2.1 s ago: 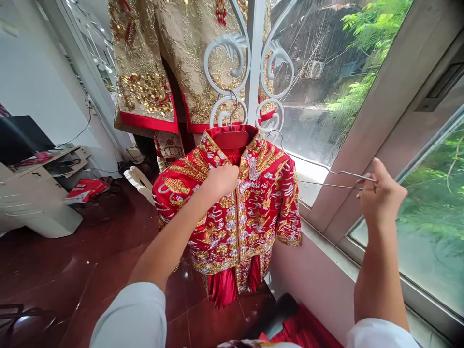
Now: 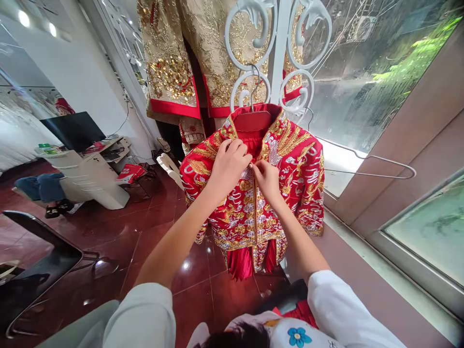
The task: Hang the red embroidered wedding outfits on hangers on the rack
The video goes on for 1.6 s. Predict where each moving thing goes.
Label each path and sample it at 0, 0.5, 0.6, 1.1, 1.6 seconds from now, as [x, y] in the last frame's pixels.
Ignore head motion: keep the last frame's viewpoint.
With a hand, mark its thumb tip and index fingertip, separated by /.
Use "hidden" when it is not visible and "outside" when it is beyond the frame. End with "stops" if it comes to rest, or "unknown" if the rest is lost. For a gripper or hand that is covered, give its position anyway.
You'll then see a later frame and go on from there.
red embroidered jacket: [252, 189] [250, 193] [248, 194] [261, 186] [241, 190]
left hand: [246, 159]/[249, 162] [243, 160]/[249, 162] [243, 160]/[249, 162] [189, 147]/[199, 146] [232, 197]/[207, 176]
right hand: [251, 165]/[252, 171] [251, 166]/[256, 172] [252, 165]/[254, 173] [262, 258]/[273, 268] [284, 212]/[284, 205]

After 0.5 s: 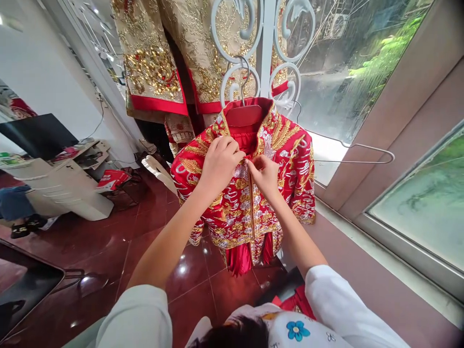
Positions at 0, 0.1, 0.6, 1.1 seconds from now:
red embroidered jacket: [246, 189] [245, 189] [256, 181] [237, 186]
left hand: [238, 156]/[244, 157] [237, 155]/[244, 157] [181, 144]/[191, 143] [228, 194]/[202, 174]
right hand: [246, 161]/[251, 167] [246, 160]/[249, 168] [261, 251]/[272, 259] [281, 204]/[279, 197]

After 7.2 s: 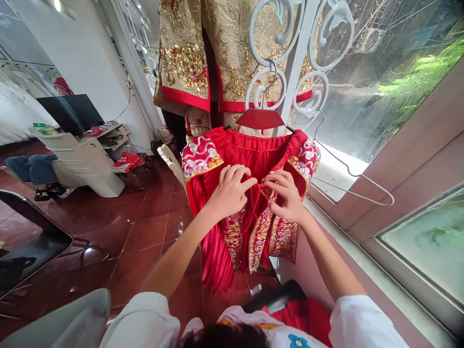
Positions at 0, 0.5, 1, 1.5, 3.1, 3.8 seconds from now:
red embroidered pleated skirt: [245, 201] [247, 194] [244, 198] [243, 200] [220, 209] [237, 233]
red and black hanger: [260, 119] [260, 119] [260, 119] [260, 119] [259, 117] [234, 107]
left hand: [243, 190]/[254, 183] [236, 212]/[241, 214] [255, 204]/[255, 199] [243, 185]/[247, 185] [159, 143]/[161, 148] [206, 228]/[214, 224]
right hand: [267, 197]/[259, 187] [294, 275]/[293, 270] [257, 207]/[251, 202] [249, 189]/[248, 193] [218, 115]/[214, 115] [273, 187]/[274, 173]

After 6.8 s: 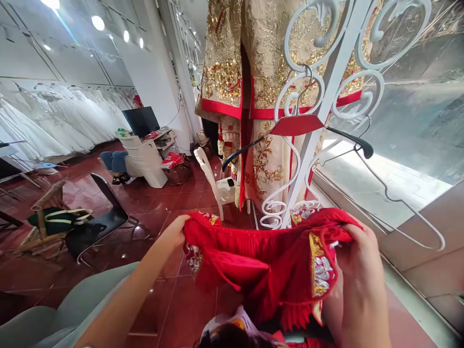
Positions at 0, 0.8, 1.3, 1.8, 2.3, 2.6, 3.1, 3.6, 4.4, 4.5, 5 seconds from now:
red embroidered pleated skirt: [265, 263] [231, 209] [217, 200] [246, 219] [250, 223] [246, 213] [257, 215] [263, 218] [280, 204] [277, 204] [260, 206]
red and black hanger: [297, 125] [296, 125] [286, 123] [290, 122] [291, 122] [280, 121] [286, 123] [298, 119] [284, 124] stops
right hand: [336, 225]/[336, 220] [254, 133]/[265, 147] [243, 128]/[245, 141] [246, 132]/[248, 146] [245, 133]/[248, 148] [266, 160]/[280, 163] [331, 177]/[342, 190] [337, 186]/[351, 199] [416, 106]/outside [401, 104]/[435, 118] [361, 168]/[355, 160]

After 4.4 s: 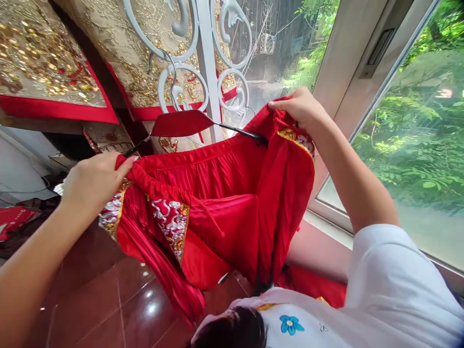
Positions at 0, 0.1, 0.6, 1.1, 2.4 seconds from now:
red embroidered pleated skirt: [214, 208] [211, 210] [195, 221] [190, 223] [210, 204]
left hand: [132, 161]/[118, 172] [135, 164]/[122, 175] [124, 168]/[114, 174] [103, 156]/[100, 171] [221, 120]/[230, 126]
right hand: [267, 99]/[288, 104] [260, 98]/[278, 106] [257, 150]/[252, 145] [244, 130]/[244, 135] [276, 117]/[271, 124]

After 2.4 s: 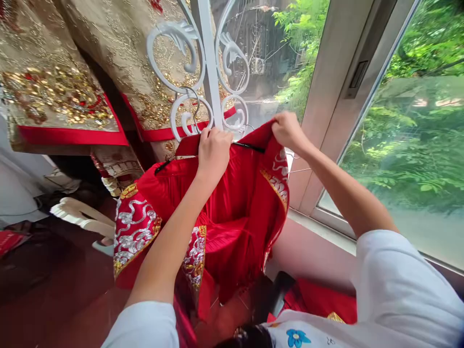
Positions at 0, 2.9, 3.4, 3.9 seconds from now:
left hand: [227, 139]/[234, 143] [247, 146]/[237, 143] [243, 136]/[242, 139] [235, 136]/[234, 139]
right hand: [276, 133]/[271, 139] [283, 114]/[290, 128] unknown

